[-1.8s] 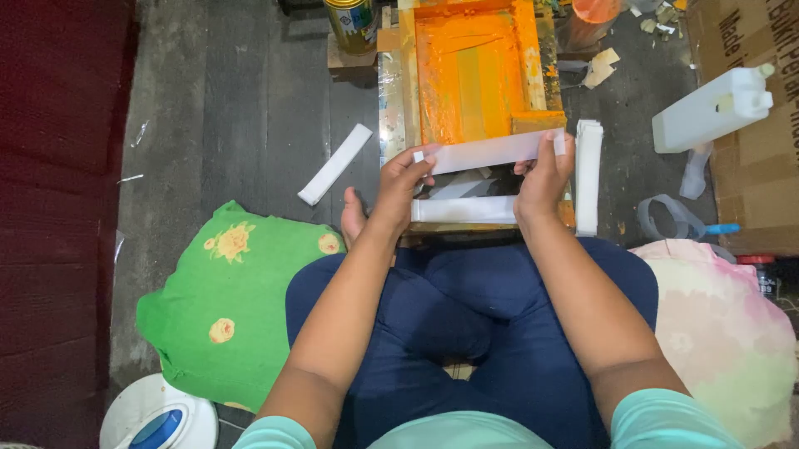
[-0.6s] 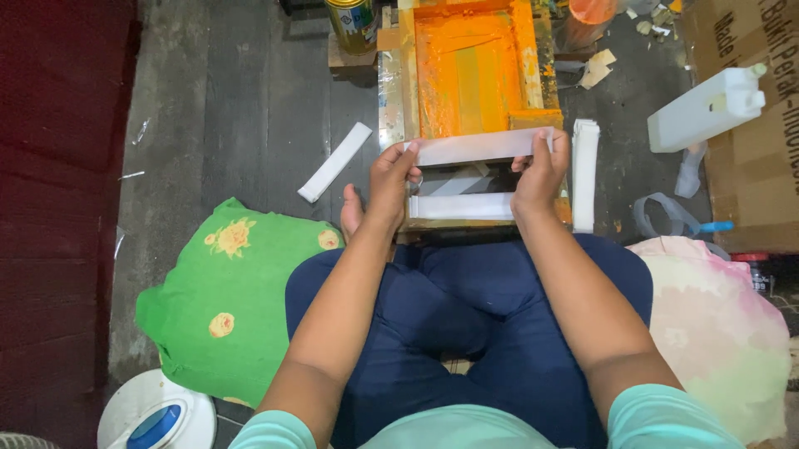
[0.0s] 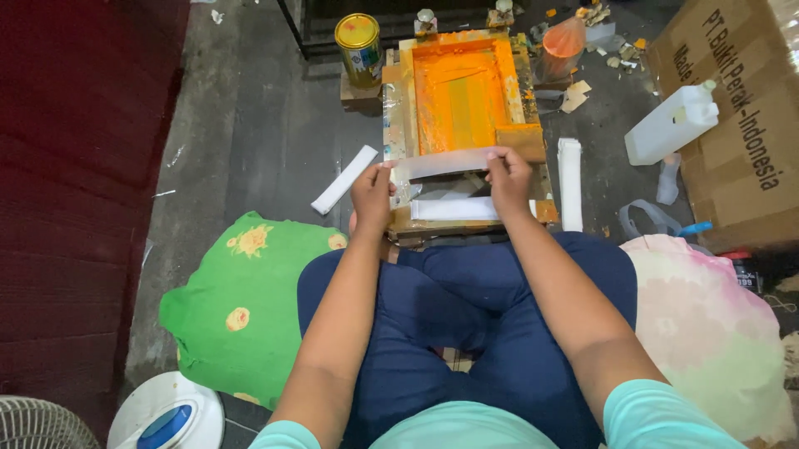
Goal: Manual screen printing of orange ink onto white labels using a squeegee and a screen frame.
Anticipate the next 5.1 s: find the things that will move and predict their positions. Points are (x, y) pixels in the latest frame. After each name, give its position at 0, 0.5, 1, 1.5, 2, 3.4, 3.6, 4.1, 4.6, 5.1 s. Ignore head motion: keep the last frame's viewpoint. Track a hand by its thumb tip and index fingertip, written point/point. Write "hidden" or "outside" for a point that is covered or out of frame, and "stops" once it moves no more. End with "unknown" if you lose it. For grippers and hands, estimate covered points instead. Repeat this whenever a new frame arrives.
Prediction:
white translucent label strip: (446, 162) (343, 164) (343, 172) (346, 186) (350, 192) (343, 185) stops
left hand: (386, 165)/(394, 164) (304, 183)/(307, 174) (322, 201)/(321, 195) (330, 207)/(321, 201) (333, 216)/(323, 206) (342, 181)/(309, 153) (348, 171)/(316, 147) (434, 219)/(418, 164) (453, 254)/(455, 210) (445, 232)/(439, 209)
right hand: (491, 156)/(485, 154) (386, 155)/(378, 144) (359, 142)/(351, 135) (368, 166)/(358, 151) (375, 173)/(361, 161) (381, 170)/(368, 121) (434, 187)/(422, 150) (465, 212)/(471, 161) (477, 244)/(469, 209) (486, 231)/(477, 211)

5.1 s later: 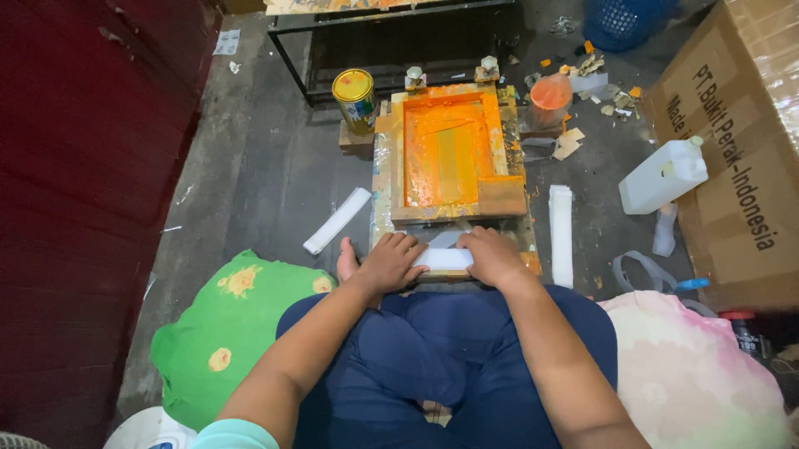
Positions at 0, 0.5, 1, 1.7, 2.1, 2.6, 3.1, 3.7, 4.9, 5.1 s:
white translucent label strip: (448, 258) (448, 258) (448, 258) (448, 258) (448, 258) (448, 258) (448, 258) (447, 257) (446, 230) (442, 220)
left hand: (429, 268)/(424, 245) (429, 268)/(423, 246) (429, 268)/(424, 246) (430, 268)/(424, 245) (431, 267)/(423, 244) (430, 268)/(424, 244) (430, 267)/(424, 243) (432, 271)/(422, 245) (434, 243)/(417, 213) (410, 226)/(392, 201)
right hand: (470, 268)/(462, 248) (471, 268)/(467, 250) (470, 268)/(466, 251) (470, 268)/(466, 251) (471, 268)/(466, 249) (471, 268)/(467, 251) (470, 269)/(467, 251) (470, 267)/(467, 252) (466, 238)/(467, 217) (466, 231)/(468, 209)

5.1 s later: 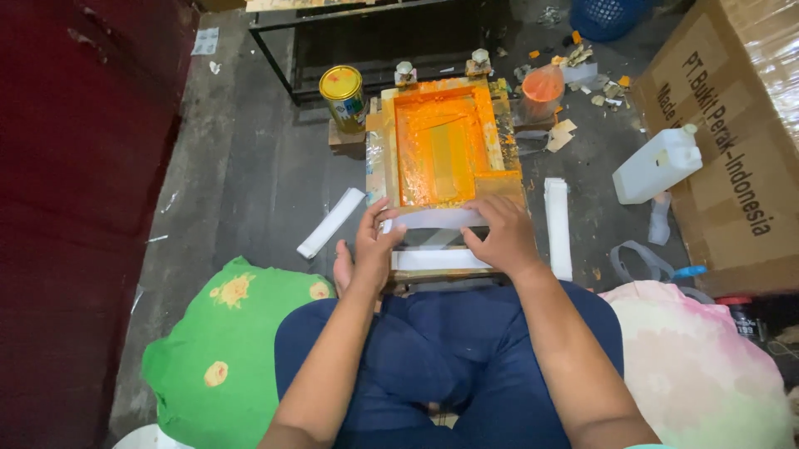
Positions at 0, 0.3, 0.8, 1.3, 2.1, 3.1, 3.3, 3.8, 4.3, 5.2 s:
white translucent label strip: (438, 218) (441, 220) (441, 214) (441, 206) (449, 213) (478, 227) (475, 224) (442, 221) (420, 215) (414, 214)
left hand: (406, 226)/(386, 200) (399, 229)/(384, 203) (387, 221)/(376, 204) (387, 217)/(381, 214) (393, 217)/(389, 219) (426, 238)/(420, 242) (419, 235)/(412, 240) (387, 219)/(384, 226) (365, 213)/(363, 220) (358, 211)/(358, 218)
right hand: (463, 229)/(464, 206) (463, 228)/(462, 205) (465, 226)/(472, 200) (474, 202)/(477, 195) (459, 210)/(454, 197) (437, 233)/(429, 223) (441, 228)/(434, 221) (445, 217)/(447, 238) (457, 213)/(451, 204) (465, 210)/(456, 202)

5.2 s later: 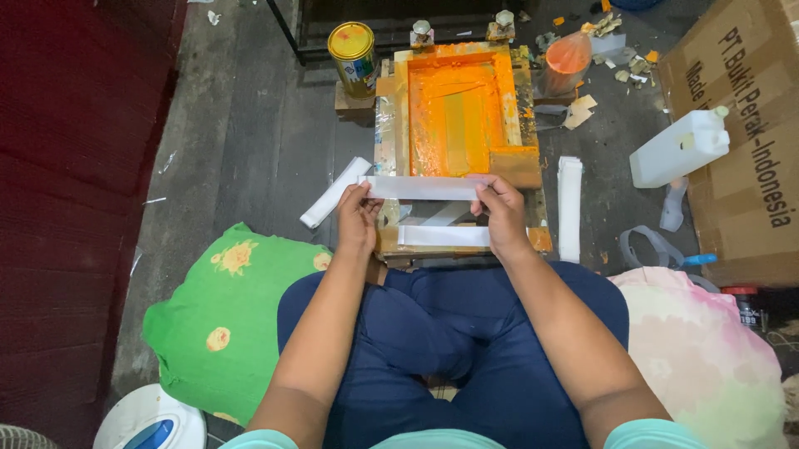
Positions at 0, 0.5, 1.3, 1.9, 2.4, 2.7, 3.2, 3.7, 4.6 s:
white translucent label strip: (423, 187) (424, 187) (405, 188) (379, 206) (376, 202) (379, 202) (398, 206) (409, 203) (436, 195)
left hand: (365, 181)/(364, 190) (364, 181)/(363, 188) (392, 187)/(394, 167) (426, 208)/(439, 193) (435, 208)/(449, 199) (432, 206)/(444, 198) (423, 197)/(435, 192) (418, 197)/(426, 185) (416, 197)/(424, 181)
right hand: (478, 185)/(468, 176) (481, 185)/(470, 173) (464, 193)/(455, 182) (442, 215)/(440, 219) (436, 220)/(436, 224) (441, 220)/(440, 225) (452, 216)/(452, 223) (463, 203)/(471, 213) (497, 182)/(495, 194)

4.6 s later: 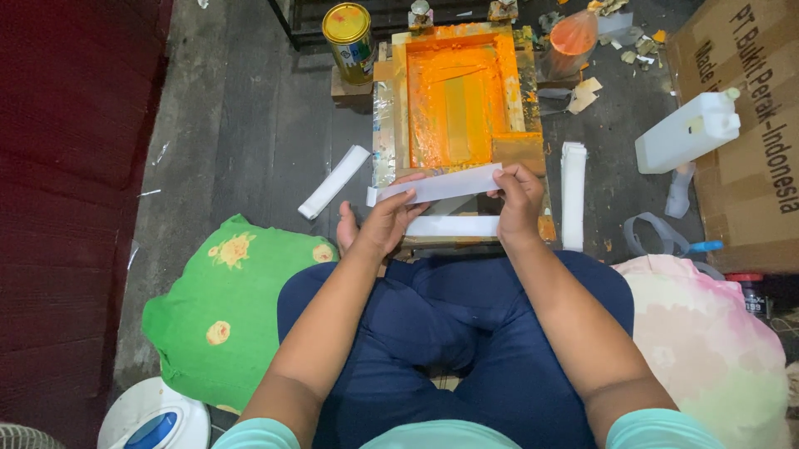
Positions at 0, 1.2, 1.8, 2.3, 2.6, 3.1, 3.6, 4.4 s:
white translucent label strip: (436, 186) (450, 181) (455, 171) (452, 171) (452, 178) (450, 173) (455, 171) (458, 172)
left hand: (415, 188)/(423, 171) (414, 186)/(418, 171) (398, 179)/(395, 169) (389, 180)/(389, 171) (392, 183)/(389, 178) (390, 194)/(395, 163) (393, 182)/(390, 167) (394, 182)/(389, 176)
right hand: (498, 171)/(496, 184) (512, 164)/(507, 171) (516, 164)/(513, 165) (512, 170)/(507, 162) (520, 176)/(510, 169) (502, 169)/(509, 163) (498, 170)/(515, 157) (472, 179)/(470, 159)

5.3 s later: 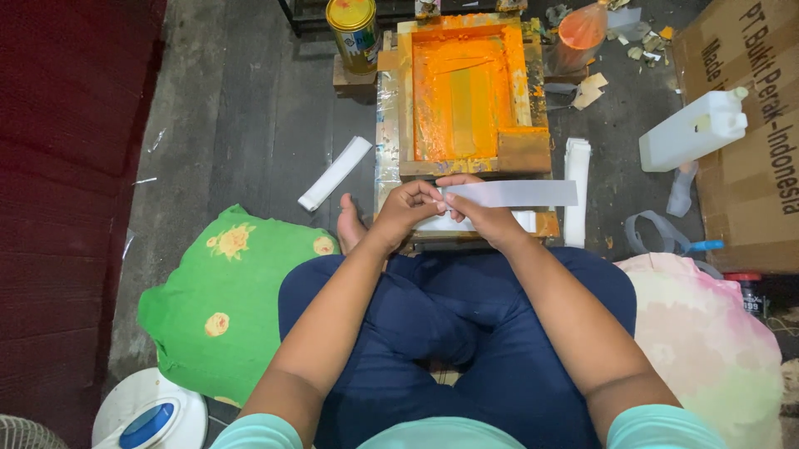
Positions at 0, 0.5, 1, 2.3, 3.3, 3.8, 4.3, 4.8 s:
white translucent label strip: (509, 192) (506, 192) (481, 186) (418, 177) (418, 162) (405, 174) (396, 188) (407, 194)
left hand: (445, 208)/(440, 198) (443, 205)/(436, 191) (416, 186)/(410, 174) (353, 171)/(346, 163) (360, 155)/(354, 147) (422, 177)/(427, 153) (440, 190)/(449, 174) (445, 194)/(442, 196)
right hand: (446, 194)/(440, 181) (449, 193)/(441, 179) (459, 185)/(452, 171) (463, 180)/(455, 164) (477, 172)/(474, 163) (460, 184)/(460, 176) (449, 196)/(451, 197) (439, 199)/(439, 196)

